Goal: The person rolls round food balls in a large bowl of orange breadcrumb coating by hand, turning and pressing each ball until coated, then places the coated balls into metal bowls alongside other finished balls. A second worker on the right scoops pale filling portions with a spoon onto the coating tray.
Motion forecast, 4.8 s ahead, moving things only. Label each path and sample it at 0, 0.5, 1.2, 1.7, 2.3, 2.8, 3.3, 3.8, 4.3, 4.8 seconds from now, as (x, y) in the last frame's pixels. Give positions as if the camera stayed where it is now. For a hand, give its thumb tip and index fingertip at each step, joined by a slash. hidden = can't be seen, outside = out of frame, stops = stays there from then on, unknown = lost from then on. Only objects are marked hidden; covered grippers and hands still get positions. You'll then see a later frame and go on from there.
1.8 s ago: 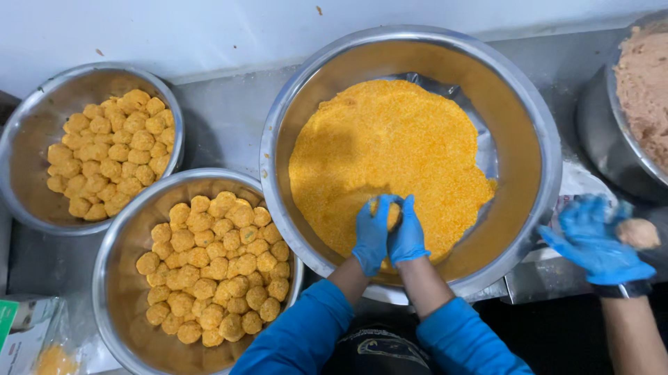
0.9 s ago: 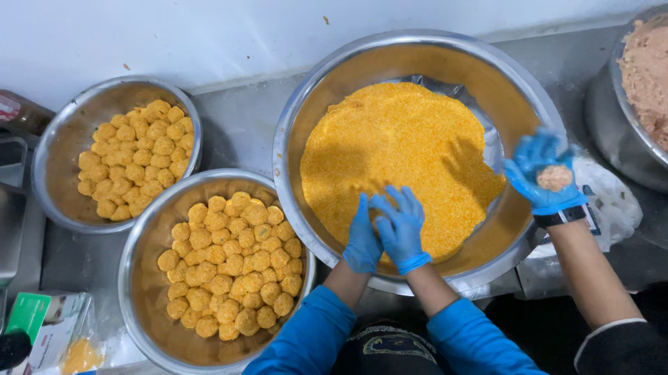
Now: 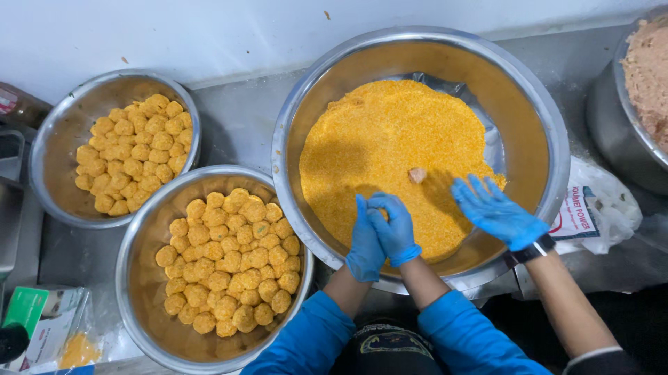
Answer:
breadcrumb-coated food ball: (380, 216) (368, 212) (385, 211) (385, 212) (384, 214) (389, 221) (392, 223) (394, 227) (401, 233) (389, 229)
left hand: (363, 199)/(380, 194) (354, 193)/(365, 193) (368, 192)/(378, 187) (359, 191)/(379, 188) (360, 195)/(385, 193) (364, 198)/(395, 202) (368, 206)/(392, 205) (370, 213)/(389, 208) (377, 216)/(391, 208) (393, 212)/(399, 209)
right hand: (377, 205)/(375, 200) (389, 187)/(387, 180) (391, 191)/(383, 191) (376, 199)/(370, 194) (402, 208)/(393, 196) (418, 207)/(399, 200) (423, 207)/(404, 202) (415, 211)/(393, 211) (415, 215)/(395, 219) (436, 206)/(410, 203)

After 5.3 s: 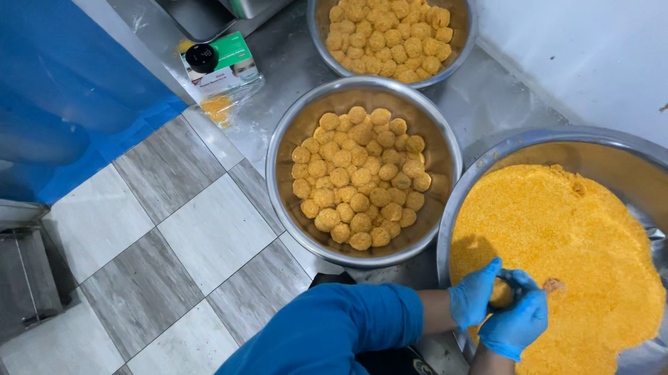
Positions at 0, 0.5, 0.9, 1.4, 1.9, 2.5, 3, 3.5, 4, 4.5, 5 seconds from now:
breadcrumb-coated food ball: (500, 293) (377, 163) hidden hidden hidden hidden hidden hidden hidden hidden hidden
round filling ball: (553, 286) (553, 286) (553, 286) (553, 286) (553, 286) (546, 293) (538, 299) (522, 313) (515, 306) (495, 276) (532, 302)
left hand: (507, 255)/(530, 278) (378, 153)/(384, 155) (378, 113)/(383, 112) (516, 280)/(501, 265) (555, 276)/(549, 257) (530, 279)/(508, 273) (537, 281)/(544, 292) (526, 286)/(535, 312) (520, 273)/(531, 293) (500, 245)/(518, 265) (531, 272)/(546, 284)
right hand: (536, 293)/(515, 280) (520, 279)/(508, 271) (503, 282)/(499, 277) (493, 271)/(495, 282) (583, 304)/(572, 315) (576, 273)/(596, 277) (562, 316)/(556, 302) (555, 332)/(547, 317) (553, 311)/(544, 303) (531, 294)/(518, 285) (565, 302)/(550, 289)

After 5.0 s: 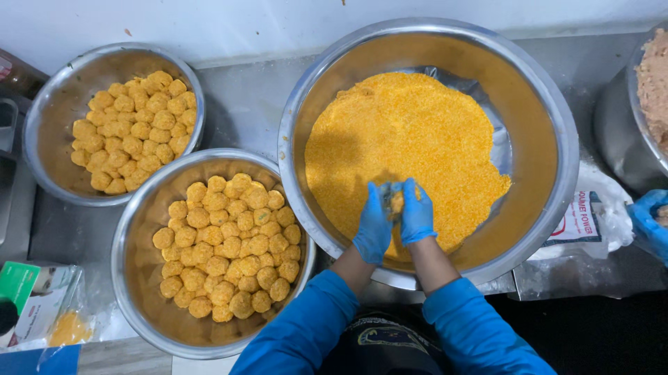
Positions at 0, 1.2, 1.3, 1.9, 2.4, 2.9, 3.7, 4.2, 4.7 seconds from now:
round filling ball: (397, 202) hidden hidden (395, 207) (392, 211) (388, 212) (393, 220) (393, 222) (297, 199)
left hand: (371, 187)/(390, 181) (342, 184)/(367, 181) (356, 185)/(379, 181) (380, 184)/(394, 186) (379, 190)/(395, 191) (379, 193)/(399, 196) (377, 199)/(403, 198) (382, 206)/(411, 207) (270, 216)/(266, 208)
right hand: (408, 181)/(396, 181) (393, 185)/(381, 187) (395, 182)/(387, 182) (417, 189)/(397, 189) (412, 194)/(392, 197) (411, 196)/(396, 199) (431, 206)/(401, 205) (425, 219)/(410, 218) (401, 216)/(400, 211)

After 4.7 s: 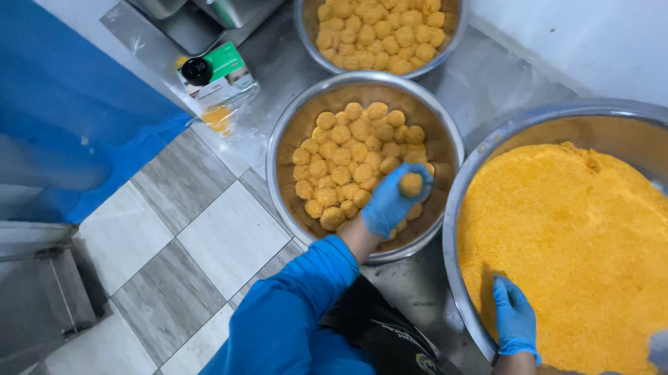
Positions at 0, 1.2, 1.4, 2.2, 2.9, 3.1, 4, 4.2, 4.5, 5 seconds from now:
round filling ball: hidden outside outside outside hidden hidden hidden (513, 260) hidden hidden
left hand: (421, 185)/(422, 177) (482, 256)/(480, 223) (505, 252)/(507, 239) (600, 235)/(601, 228) (570, 226)/(563, 209) (538, 223)/(519, 212) (500, 231)/(514, 247) (513, 235)/(515, 250) (501, 221)/(516, 235) (508, 217)/(514, 236)
right hand: (499, 286)/(498, 281) (430, 271)/(458, 262) (486, 263)/(493, 264) (599, 241)/(600, 238) (656, 219)/outside (605, 220)/(633, 228) (526, 253)/(520, 247) (519, 266)/(503, 246) (525, 240)/(511, 235) (528, 246)/(513, 237)

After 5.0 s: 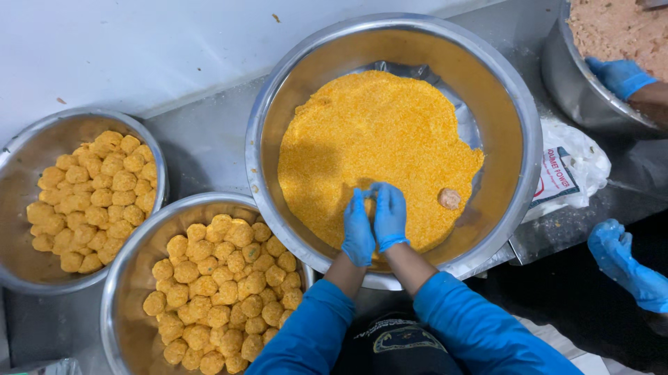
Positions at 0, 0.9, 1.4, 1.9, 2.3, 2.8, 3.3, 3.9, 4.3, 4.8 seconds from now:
round filling ball: hidden hidden (376, 193) (374, 197) (373, 200) (372, 204) (372, 206) (387, 215) (382, 234) (219, 328)
left hand: (353, 191)/(372, 192) (344, 190)/(353, 186) (354, 189)/(372, 183) (356, 190)/(374, 185) (355, 189)/(376, 186) (357, 189)/(378, 191) (356, 189)/(377, 187) (369, 188)/(392, 195) (361, 212)/(382, 205) (234, 277)/(260, 274)
right hand: (385, 188)/(373, 192) (388, 184)/(380, 191) (372, 190)/(371, 187) (374, 186)/(373, 185) (371, 191)/(369, 191) (392, 182)/(380, 189) (389, 188)/(380, 187) (421, 191)/(393, 193) (406, 207)/(390, 215) (398, 215)/(394, 217)

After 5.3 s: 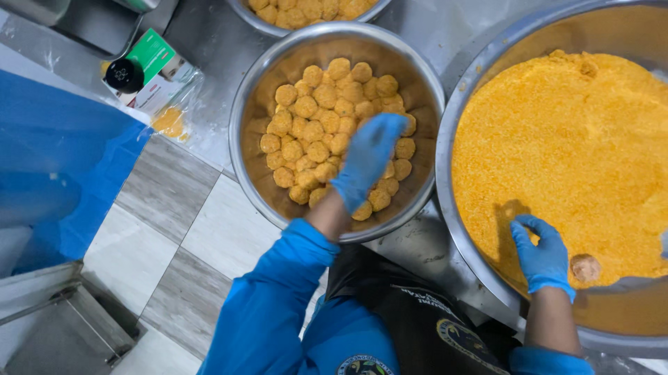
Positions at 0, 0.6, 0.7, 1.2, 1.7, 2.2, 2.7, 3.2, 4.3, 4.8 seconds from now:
pale filling ball: (584, 268) (584, 268) (584, 268) (584, 268) hidden hidden hidden (531, 233) hidden (520, 218)
left hand: (397, 136)/(403, 136) (568, 232)/(554, 226) (590, 240)/(581, 235) (509, 221)/(494, 210) (570, 245)/(555, 231) (555, 206)/(566, 220) (544, 204)/(562, 218) (534, 200)/(558, 222) (534, 179)/(525, 192) (543, 200)/(538, 202)
right hand: (513, 227)/(523, 218) (574, 229)/(544, 237) (600, 230)/(574, 246) (516, 233)/(539, 234) (598, 263)/(623, 256) (565, 224)/(554, 216) (584, 232)/(569, 218) (591, 242)/(566, 229) (544, 218)/(554, 207) (510, 225)/(525, 208)

